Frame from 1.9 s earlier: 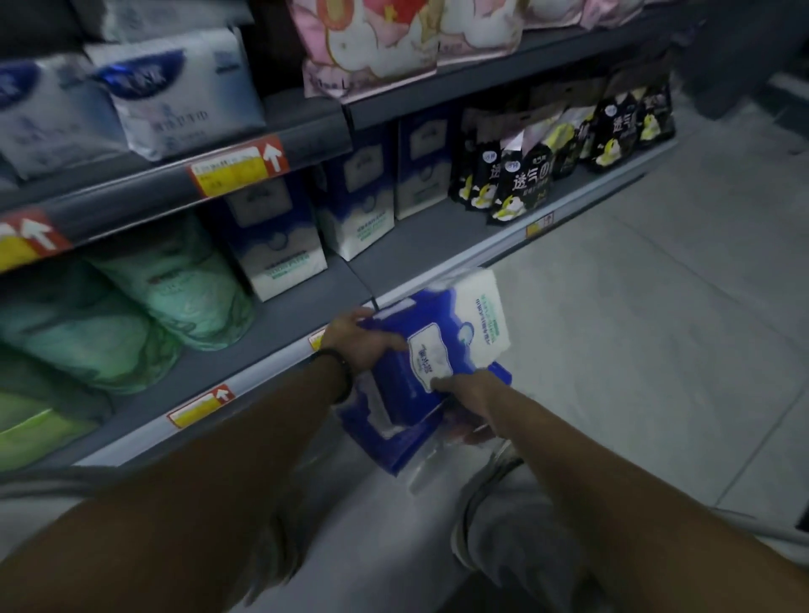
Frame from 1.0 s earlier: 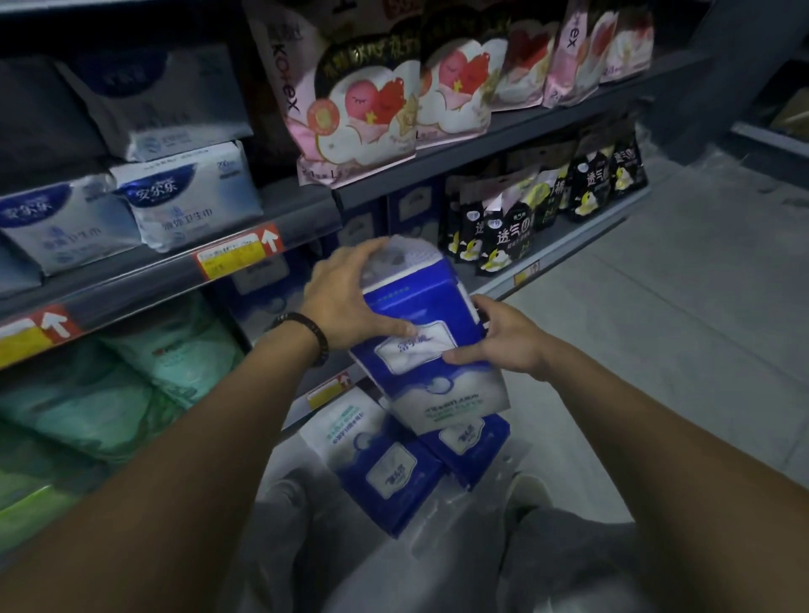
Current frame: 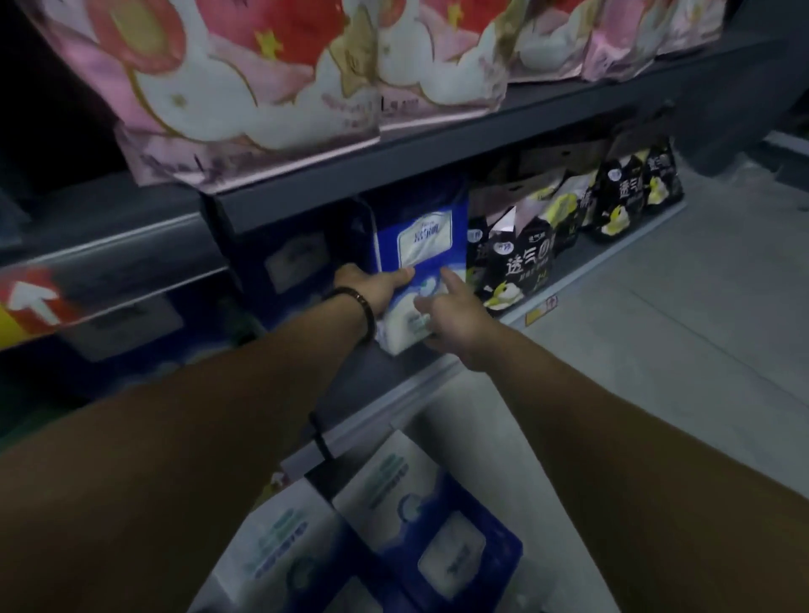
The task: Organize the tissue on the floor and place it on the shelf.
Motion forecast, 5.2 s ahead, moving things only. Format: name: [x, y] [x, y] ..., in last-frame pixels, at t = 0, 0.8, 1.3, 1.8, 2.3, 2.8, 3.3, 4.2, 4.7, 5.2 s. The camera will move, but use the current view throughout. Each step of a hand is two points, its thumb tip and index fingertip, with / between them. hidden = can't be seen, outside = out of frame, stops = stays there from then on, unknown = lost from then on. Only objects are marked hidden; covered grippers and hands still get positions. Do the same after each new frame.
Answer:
blue and white tissue pack: [430, 525] [430, 525] [428, 533] [428, 527] [434, 517] [435, 497] [341, 399] [331, 291] [325, 318] [325, 318]
blue and white tissue pack: [297, 562] [297, 562] [297, 562] [297, 562] [297, 562] [297, 562] [297, 562] [297, 562] [297, 562] [319, 595]
left hand: [422, 266]/[386, 277] [387, 334]/[385, 327] [415, 588]/[409, 554] outside/[426, 582] outside/[409, 547] [383, 555]/[335, 396] [305, 448]/[281, 350] [304, 312]/[289, 336] [311, 523]/[303, 514] outside
right hand: [412, 301]/[438, 269] [415, 322]/[427, 300] [481, 567]/[494, 567] [447, 579]/[467, 587] [446, 549]/[475, 546] [449, 548]/[486, 434] [342, 404]/[456, 291] [303, 335]/[347, 311] [336, 458]/[340, 469] outside

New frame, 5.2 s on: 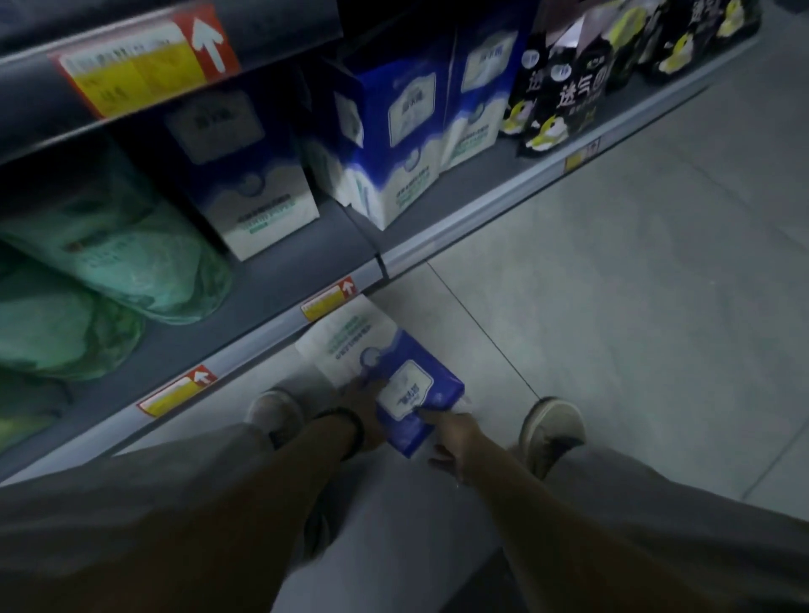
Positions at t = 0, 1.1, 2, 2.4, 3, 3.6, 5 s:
blue and white tissue pack: [383, 373] [419, 387] [265, 194] [245, 188] [241, 191] [111, 240] hidden
left hand: [402, 414]/[389, 390] [394, 401]/[365, 330] [251, 217]/[211, 199] [215, 193]/[194, 207] [242, 254]/[203, 246] outside outside
right hand: [417, 415]/[429, 419] [423, 394]/[437, 317] [271, 190]/[306, 162] [258, 214]/[301, 157] [266, 246]/[282, 220] [61, 414]/[151, 337] outside

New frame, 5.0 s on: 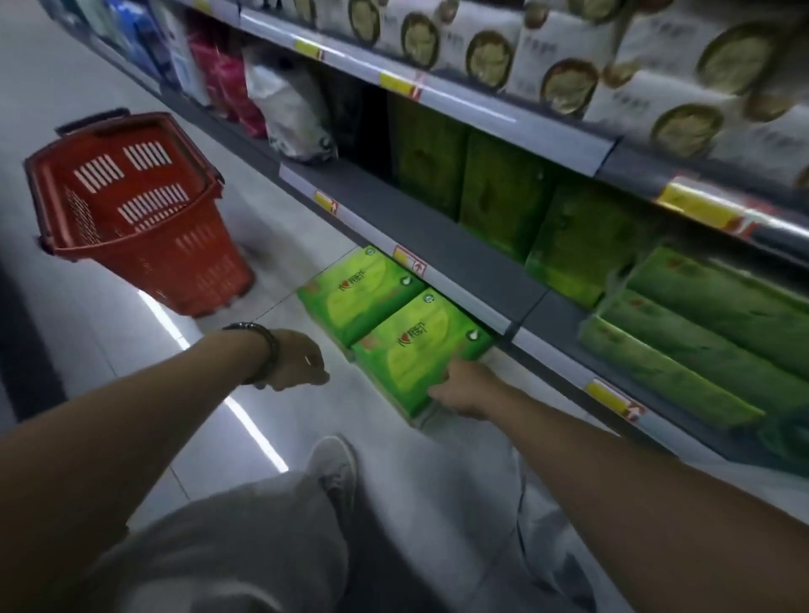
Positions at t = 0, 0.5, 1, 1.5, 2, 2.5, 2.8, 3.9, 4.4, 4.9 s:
green tissue multipack: [421, 350] [421, 346] [416, 341] [426, 299] [443, 256] [483, 202] [487, 205] [415, 217] stops
green tissue multipack: [358, 293] [358, 293] [358, 293] [358, 293] [358, 293] [358, 293] [358, 293] [357, 293] [330, 274] [346, 271]
left hand: [330, 378]/[318, 378] [379, 370]/[362, 336] [380, 374]/[366, 339] [405, 301]/[387, 271] [412, 242]/[402, 223] [464, 186]/[446, 166] [470, 188]/[447, 169] [318, 303]/[302, 296] [304, 264]/[294, 257] [320, 265]/[303, 258]
right hand: [430, 389]/[447, 385] [398, 375]/[418, 388] [392, 376]/[420, 374] [425, 320]/[460, 306] [463, 261]/[484, 252] [506, 206]/[517, 219] [514, 211]/[535, 218] [325, 323]/[357, 330] [325, 300]/[368, 289] [359, 282]/[384, 274]

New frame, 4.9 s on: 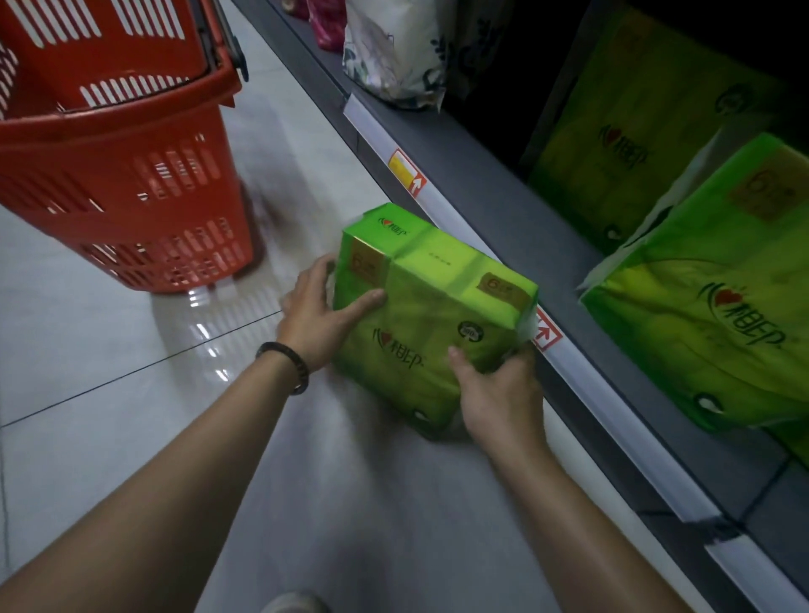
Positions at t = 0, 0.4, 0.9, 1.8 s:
green tissue multipack: [430, 316] [439, 271] [581, 141] [626, 141]
left hand: [386, 293]/[354, 262] [377, 271]/[348, 234] [530, 139]/[500, 71] [582, 230]/[552, 154]
right hand: [451, 347]/[494, 337] [451, 319]/[478, 300] [574, 170]/[648, 145] [578, 263]/[601, 231]

